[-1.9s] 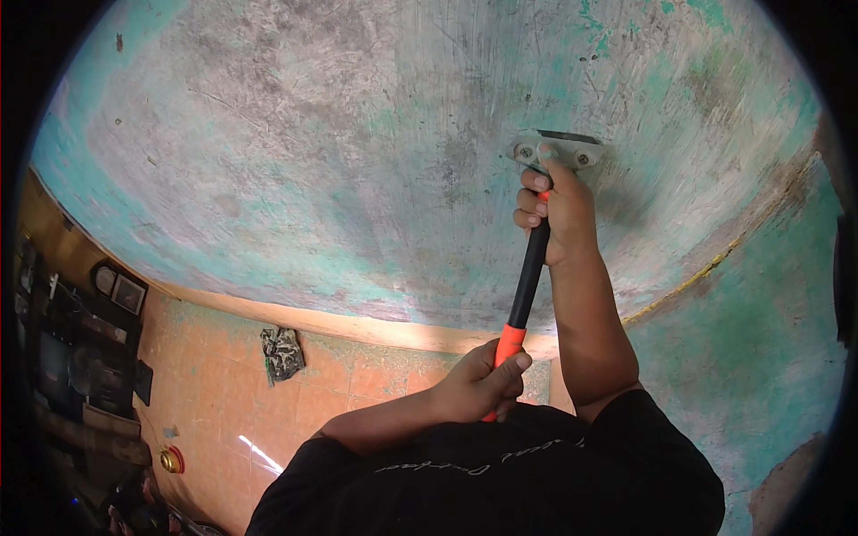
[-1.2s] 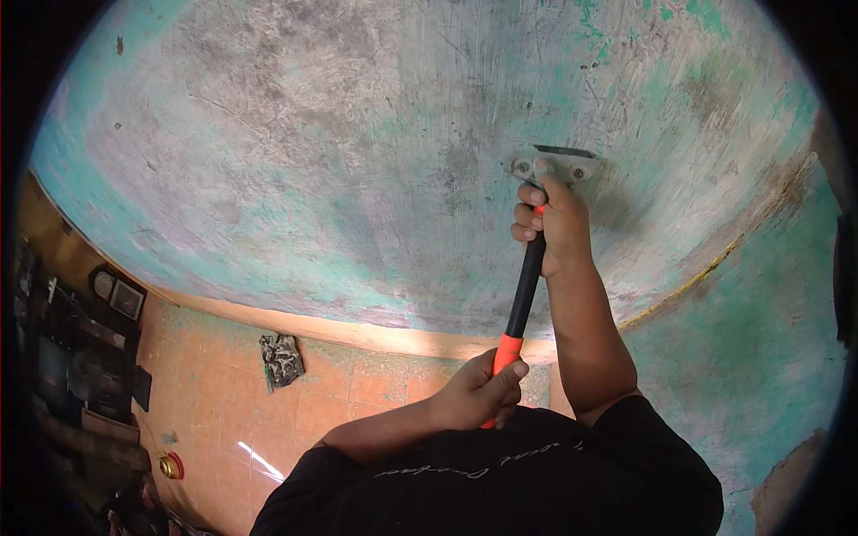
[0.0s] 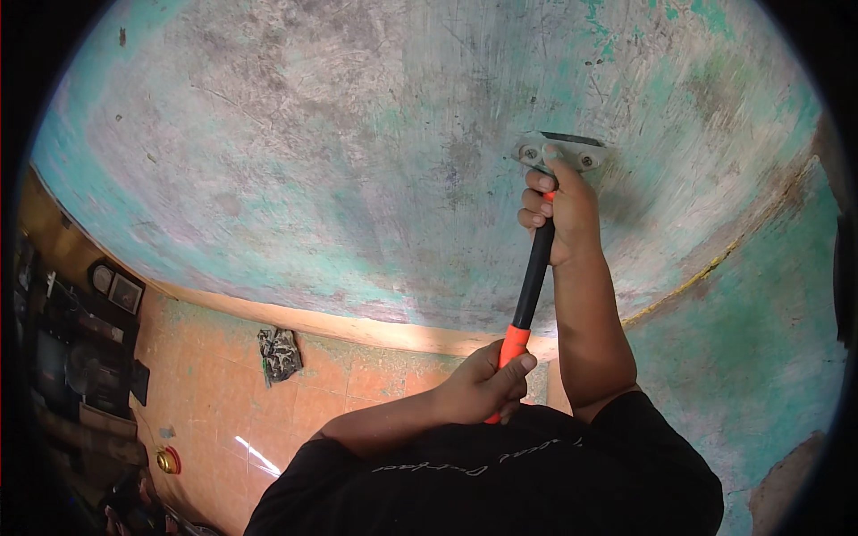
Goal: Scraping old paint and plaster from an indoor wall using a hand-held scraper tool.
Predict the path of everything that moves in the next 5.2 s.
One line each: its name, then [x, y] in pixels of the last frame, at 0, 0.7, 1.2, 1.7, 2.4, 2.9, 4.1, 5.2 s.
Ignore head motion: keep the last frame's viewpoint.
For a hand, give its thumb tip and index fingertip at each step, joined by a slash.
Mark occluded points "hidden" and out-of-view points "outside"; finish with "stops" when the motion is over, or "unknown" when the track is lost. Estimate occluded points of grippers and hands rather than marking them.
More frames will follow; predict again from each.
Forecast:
long scraper with orange and black handle: [542, 248] [547, 239] [538, 241] [532, 243] [528, 236] [529, 241] [555, 242] [546, 254]
right hand: [550, 151]/[549, 166] [557, 142]/[555, 159] [541, 143]/[543, 162] [537, 143]/[535, 158] [535, 140]/[535, 155] [531, 143]/[533, 162] [564, 145]/[563, 157] [557, 158]/[556, 176]

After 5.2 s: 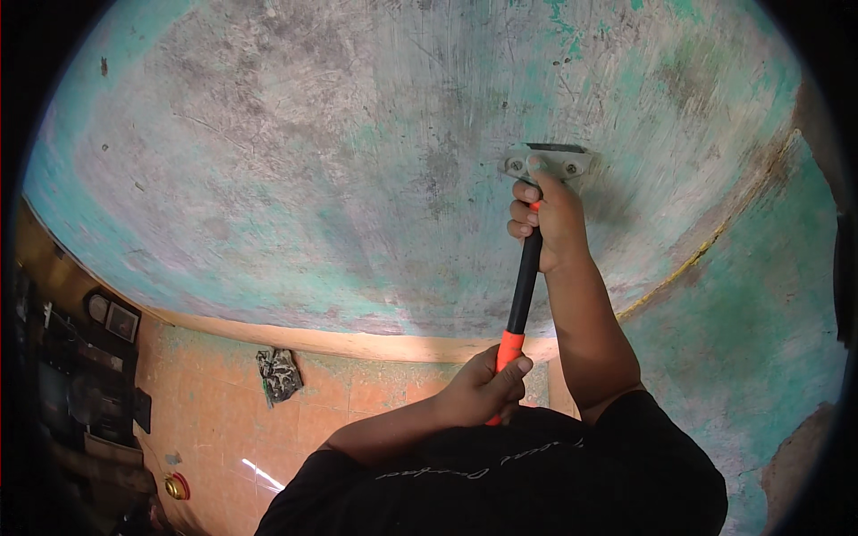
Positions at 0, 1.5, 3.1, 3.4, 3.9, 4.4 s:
long scraper with orange and black handle: [531, 255] [529, 240] [517, 256] [514, 261] [516, 254] [513, 253]
right hand: [534, 159]/[535, 177] [532, 143]/[534, 160] [520, 167]/[522, 180] [519, 169]/[521, 185] [518, 165]/[519, 182] [510, 162]/[513, 178]

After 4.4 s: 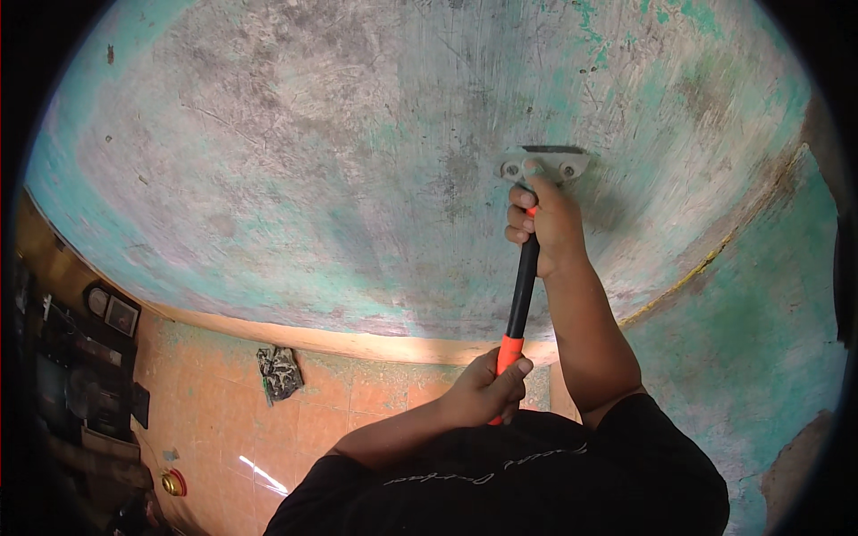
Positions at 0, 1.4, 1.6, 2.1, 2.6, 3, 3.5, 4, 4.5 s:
long scraper with orange and black handle: [528, 260] [537, 298] [535, 310] [547, 317] [542, 309] [508, 311] [490, 304] [494, 286] [504, 282]
left hand: [526, 362]/[519, 376] [544, 367]/[530, 377] [547, 366]/[538, 377] [556, 367]/[553, 372] [543, 358]/[532, 370] [503, 379]/[491, 382] [481, 374]/[485, 386] [478, 362]/[485, 381] [498, 358]/[498, 368]
right hand: [527, 167]/[530, 184] [537, 241]/[535, 244] [531, 250]/[532, 250] [544, 264]/[545, 244] [552, 263]/[548, 275] [524, 255]/[520, 268] [502, 242]/[492, 264] [508, 208]/[487, 226] [501, 203]/[510, 231]

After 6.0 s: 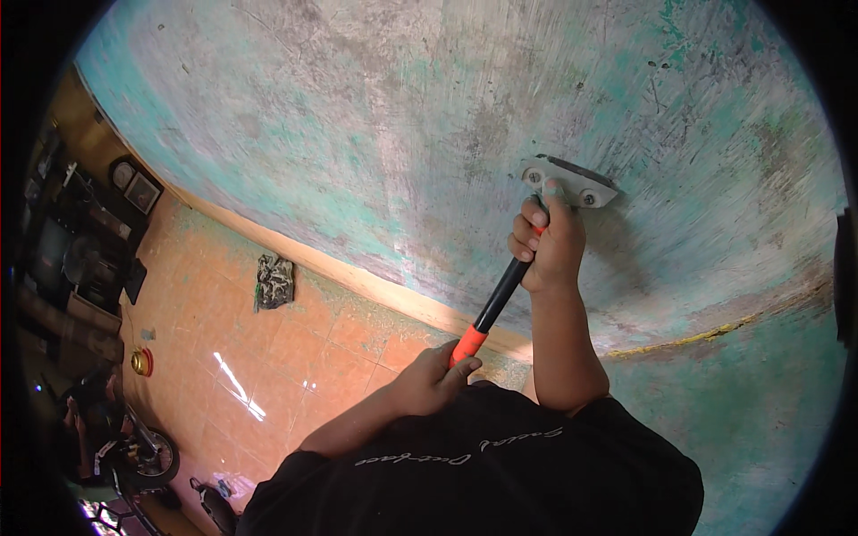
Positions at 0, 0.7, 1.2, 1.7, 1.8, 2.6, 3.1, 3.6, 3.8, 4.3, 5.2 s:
long scraper with orange and black handle: [519, 268] [515, 253] [442, 244] [454, 241] [459, 242] [466, 245] [467, 242] [470, 249] [462, 245] stops
left hand: [477, 362]/[468, 364] [478, 351]/[471, 363] [459, 326]/[477, 356] [476, 320]/[497, 347] [482, 325]/[502, 352] [488, 325]/[503, 353] [490, 324]/[503, 353] [489, 328]/[503, 359] [482, 328]/[498, 358] [481, 326]/[497, 357] [488, 324]/[498, 347]
right hand: [552, 177]/[545, 201] [541, 167]/[530, 179] [431, 191]/[414, 180] [435, 185]/[416, 177] [440, 188]/[421, 179] [450, 183]/[434, 177] [448, 183]/[429, 171] [450, 185]/[430, 171] stops

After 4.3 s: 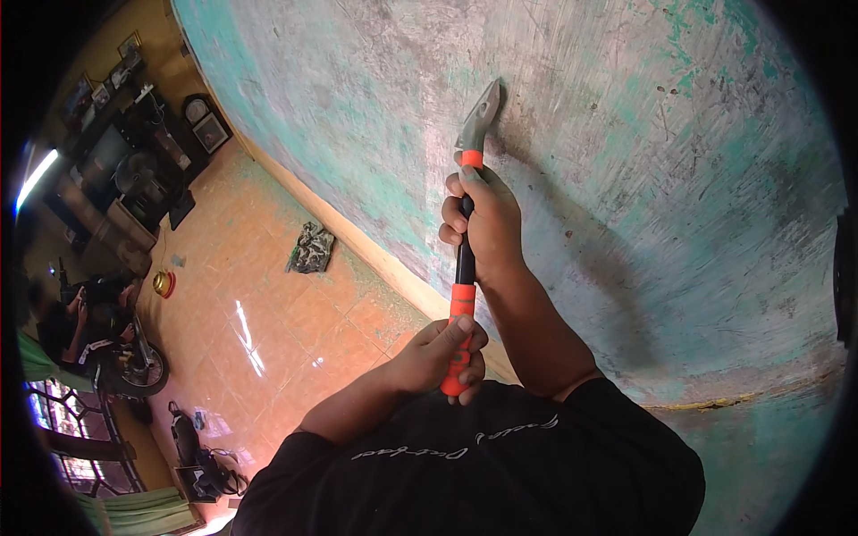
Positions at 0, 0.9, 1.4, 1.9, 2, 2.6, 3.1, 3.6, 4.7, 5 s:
long scraper with orange and black handle: [466, 232] [470, 234] [507, 241] [478, 299] [471, 300] [480, 284] [492, 285] [495, 284] [501, 279] [503, 275]
left hand: [465, 313]/[474, 351] [476, 317]/[480, 345] [471, 343]/[467, 344] [429, 358]/[419, 354] [425, 363]/[413, 358] [419, 347]/[419, 348] [433, 350]/[429, 350] [435, 353]/[432, 351] [437, 353]/[434, 349] [438, 351]/[437, 346]
right hand: [467, 179]/[456, 164] [467, 184]/[458, 169] [482, 278]/[481, 251] [516, 277]/[497, 267] [515, 271]/[491, 265] [530, 236]/[509, 240] [547, 228]/[536, 242] [548, 223]/[536, 240] [557, 219]/[545, 235] [559, 214]/[547, 231]

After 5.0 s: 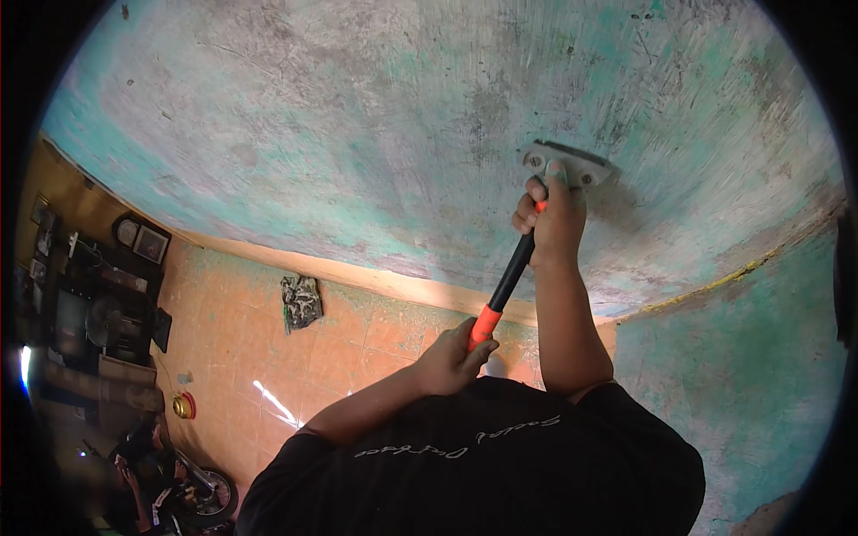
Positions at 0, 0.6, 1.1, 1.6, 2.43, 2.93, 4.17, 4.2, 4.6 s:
right hand: [554, 167]/[549, 187] [543, 163]/[539, 184] [541, 159]/[538, 182] [540, 149]/[535, 171] [541, 159]/[535, 181] [537, 154]/[533, 174] [536, 161]/[531, 186] stops

